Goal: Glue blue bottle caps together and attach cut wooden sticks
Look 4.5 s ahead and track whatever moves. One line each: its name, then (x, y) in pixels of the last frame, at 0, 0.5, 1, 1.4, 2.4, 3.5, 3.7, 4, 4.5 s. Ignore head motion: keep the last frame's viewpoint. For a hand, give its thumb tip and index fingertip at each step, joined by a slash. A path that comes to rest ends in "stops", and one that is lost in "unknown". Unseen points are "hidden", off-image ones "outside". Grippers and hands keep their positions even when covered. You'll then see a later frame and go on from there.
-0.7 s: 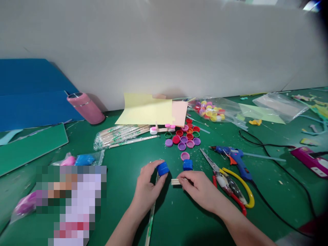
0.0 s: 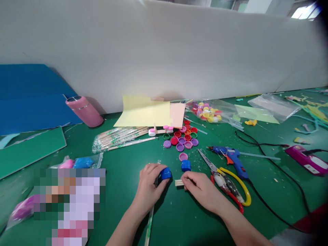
blue hot glue gun: (231, 156) (231, 156) (231, 156) (235, 152) (200, 170) stops
right hand: (184, 179)/(183, 188) (184, 188)/(179, 183) (236, 164)/(239, 156) (238, 161)/(238, 161) (207, 183)/(201, 181) (205, 184)/(198, 176) (205, 183)/(198, 177) (205, 184)/(199, 180) (205, 183)/(199, 179)

